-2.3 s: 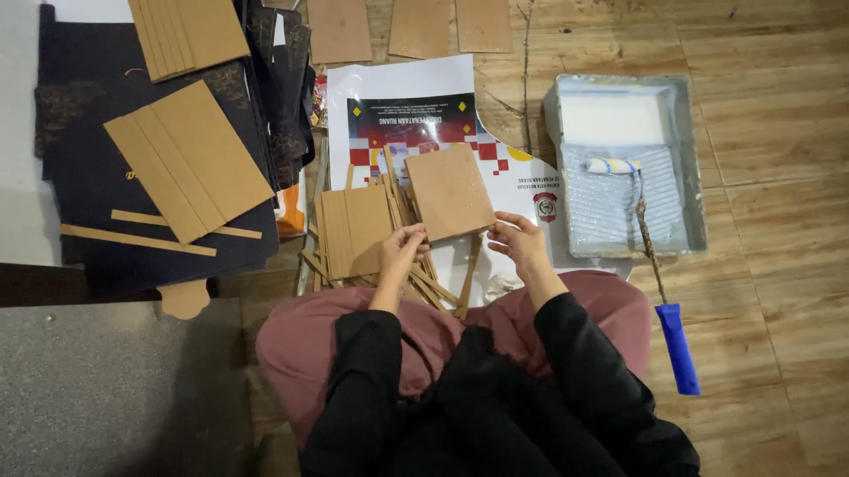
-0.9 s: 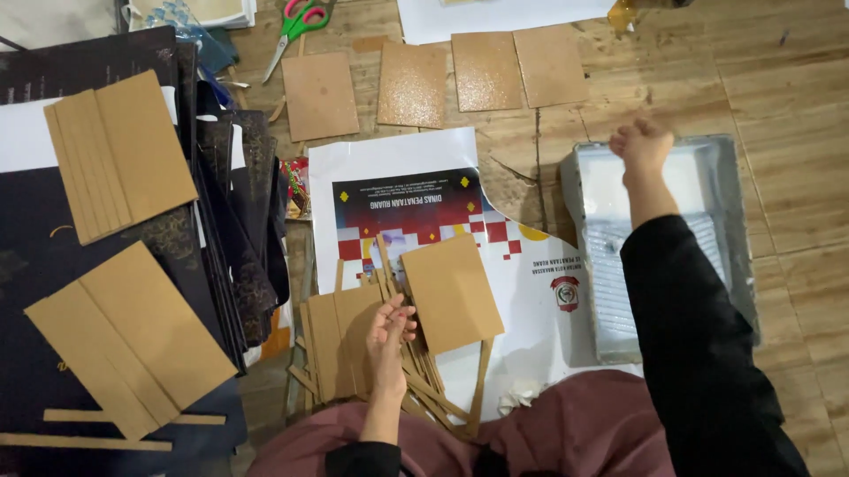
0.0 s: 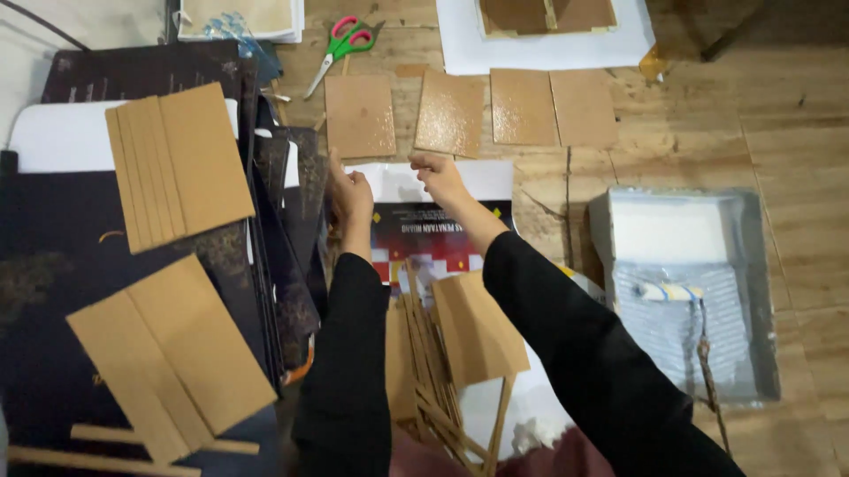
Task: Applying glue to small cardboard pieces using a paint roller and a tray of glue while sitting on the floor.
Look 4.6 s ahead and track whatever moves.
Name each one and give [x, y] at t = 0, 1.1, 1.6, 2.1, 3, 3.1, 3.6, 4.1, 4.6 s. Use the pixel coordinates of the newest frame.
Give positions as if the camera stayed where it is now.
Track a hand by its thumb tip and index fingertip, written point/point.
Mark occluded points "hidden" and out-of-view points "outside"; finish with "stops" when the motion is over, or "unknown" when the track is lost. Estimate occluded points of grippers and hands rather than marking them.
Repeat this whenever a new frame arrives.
small brown cardboard piece: [359, 115] [396, 142] [664, 93] [649, 117] stops
left hand: [352, 173]/[334, 149] [371, 187]/[354, 176] [502, 254]/[487, 230] [391, 378]/[377, 351] outside outside outside outside outside
right hand: [420, 173]/[410, 160] [448, 158]/[448, 159] [730, 156]/[728, 157] [842, 232]/[834, 214] outside outside outside outside outside

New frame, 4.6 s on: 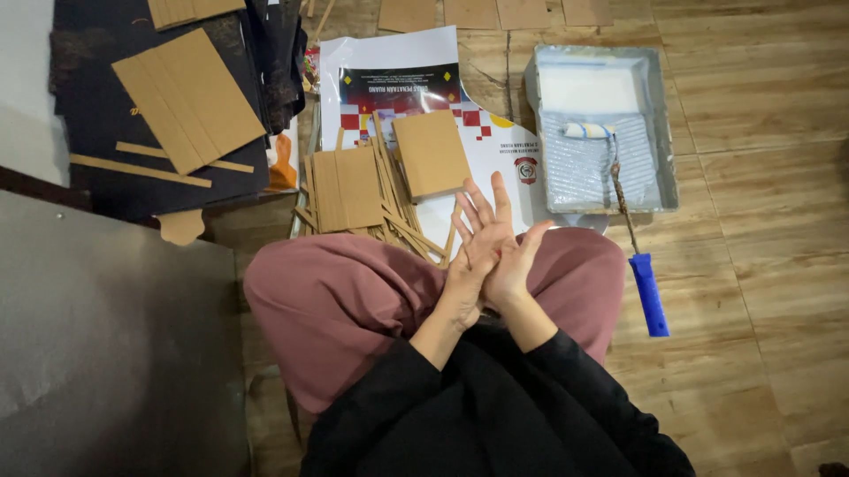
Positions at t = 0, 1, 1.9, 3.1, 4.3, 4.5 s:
left hand: [500, 252]/[488, 232] [503, 240]/[489, 213] [494, 229]/[485, 209] [483, 218]/[465, 195] [489, 221]/[468, 190] [484, 214]/[470, 185]
right hand: [557, 226]/[495, 174] [576, 208]/[509, 148] [563, 199]/[506, 144] [543, 184]/[483, 138] [554, 181]/[479, 137] [568, 178]/[492, 118]

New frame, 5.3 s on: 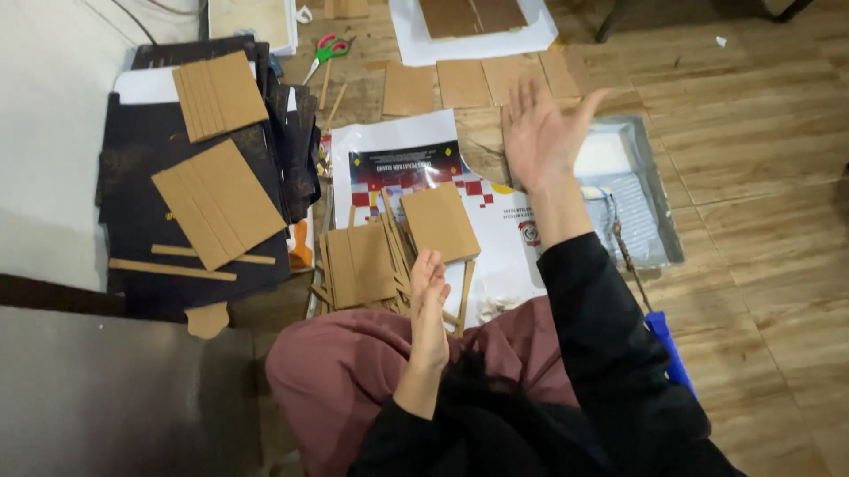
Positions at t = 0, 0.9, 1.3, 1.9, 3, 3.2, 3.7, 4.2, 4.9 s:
paint roller with blue handle: [634, 278] [634, 278] [634, 278] [634, 278] [639, 249] [638, 247] [629, 235] [631, 246] [644, 267]
left hand: [439, 279]/[426, 251] [484, 299]/[472, 285] [490, 307]/[475, 286] [465, 274]/[454, 251] [426, 263]/[416, 240] [426, 263]/[416, 240] [426, 266]/[413, 241] [426, 267]/[414, 241] [424, 266]/[419, 247]
right hand: [609, 98]/[533, 75] [518, 265]/[484, 235] [526, 271]/[484, 244] [563, 237]/[578, 216] [647, 271]/[640, 248] [641, 257]/[635, 235] [632, 245]/[625, 226] [640, 260]/[628, 236] [655, 282]/[639, 254]

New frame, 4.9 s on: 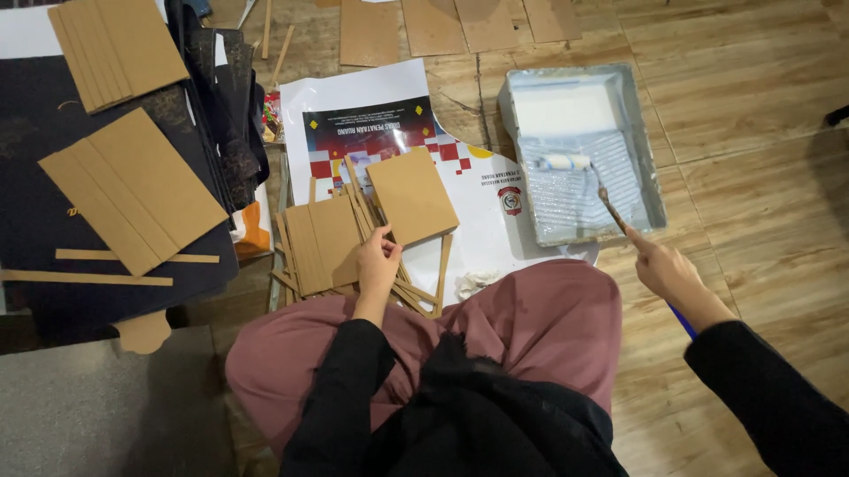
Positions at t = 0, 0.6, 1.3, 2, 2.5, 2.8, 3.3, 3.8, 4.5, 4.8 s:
paint roller with blue handle: [633, 244] [634, 243] [628, 226] [624, 229] [611, 268] [496, 292] [471, 271] [474, 240] [469, 251] [484, 291]
left hand: [398, 248]/[391, 227] [397, 246]/[391, 234] [397, 247]/[390, 235] [394, 244]/[390, 237] [398, 245]/[391, 236] [399, 245]/[394, 242] [396, 246]/[396, 245] [400, 246]/[392, 238] [391, 242]/[385, 225] [399, 243]/[389, 229]
right hand: [643, 258]/[626, 227] [649, 263]/[630, 226] [640, 237]/[621, 209] [639, 243]/[618, 214] [624, 296]/[606, 256] [527, 324]/[502, 284] [493, 307]/[470, 259] [487, 260]/[471, 223] [478, 272]/[465, 229] [504, 327]/[486, 280]

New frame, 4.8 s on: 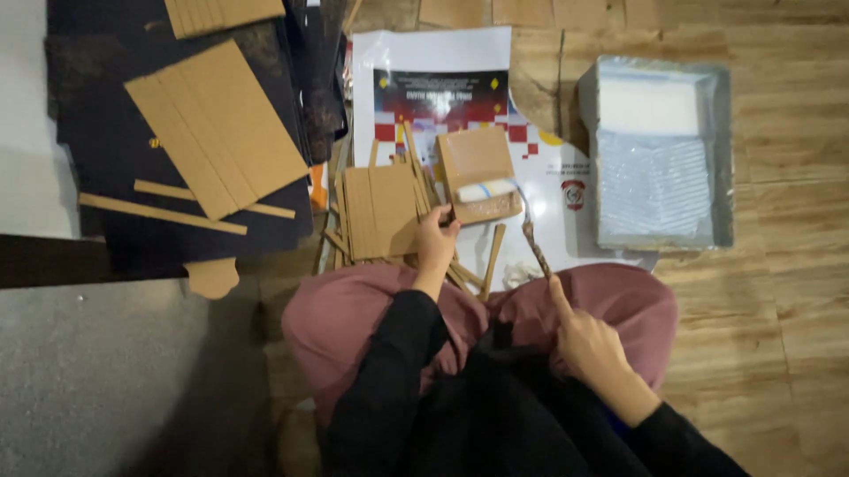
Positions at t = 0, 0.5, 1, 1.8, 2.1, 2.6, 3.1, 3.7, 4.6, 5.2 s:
paint roller with blue handle: [554, 288] [538, 270] [526, 247] [578, 335] [575, 288] [602, 313] [560, 247] [561, 252] [540, 260] [534, 267]
left hand: [457, 222]/[448, 205] [457, 223]/[450, 219] [415, 219]/[417, 213] [394, 210]/[397, 205] [456, 222]/[452, 214] [455, 218]/[451, 207] [458, 223]/[446, 204] [456, 223]/[445, 207] [440, 216]/[437, 204] [388, 207]/[408, 207]
right hand: [564, 326]/[552, 276] [552, 311]/[536, 259] [535, 273]/[521, 229] [595, 378]/[575, 329] [587, 325]/[570, 280] [614, 363]/[601, 308] [569, 279]/[554, 234] [572, 289]/[555, 240] [552, 298]/[535, 246] [548, 301]/[529, 254]

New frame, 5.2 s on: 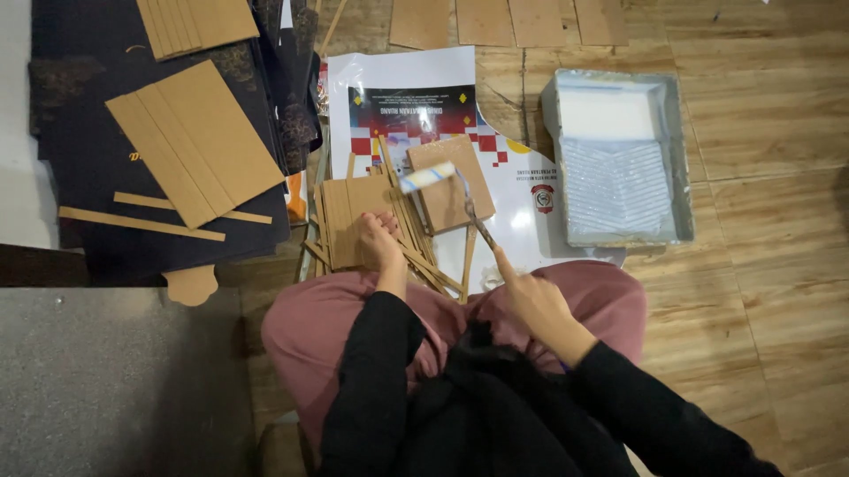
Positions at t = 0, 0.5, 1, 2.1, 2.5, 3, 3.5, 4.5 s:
paint roller with blue handle: [504, 262] [545, 291] [520, 241] [579, 286] [673, 258] [657, 253] stops
left hand: [365, 214]/[385, 214] [408, 214]/[405, 208] [432, 225]/[424, 212] [434, 228]/[425, 219] [432, 227]/[427, 220] [433, 226]/[428, 219] [429, 225]/[421, 203] [428, 224]/[422, 204]
right hand: [519, 295]/[499, 251] [559, 327]/[541, 283] [530, 270]/[514, 227] [597, 323]/[579, 271] [676, 279]/[673, 251] [660, 272]/[663, 253] [519, 220]/[517, 206] [499, 212]/[495, 208]

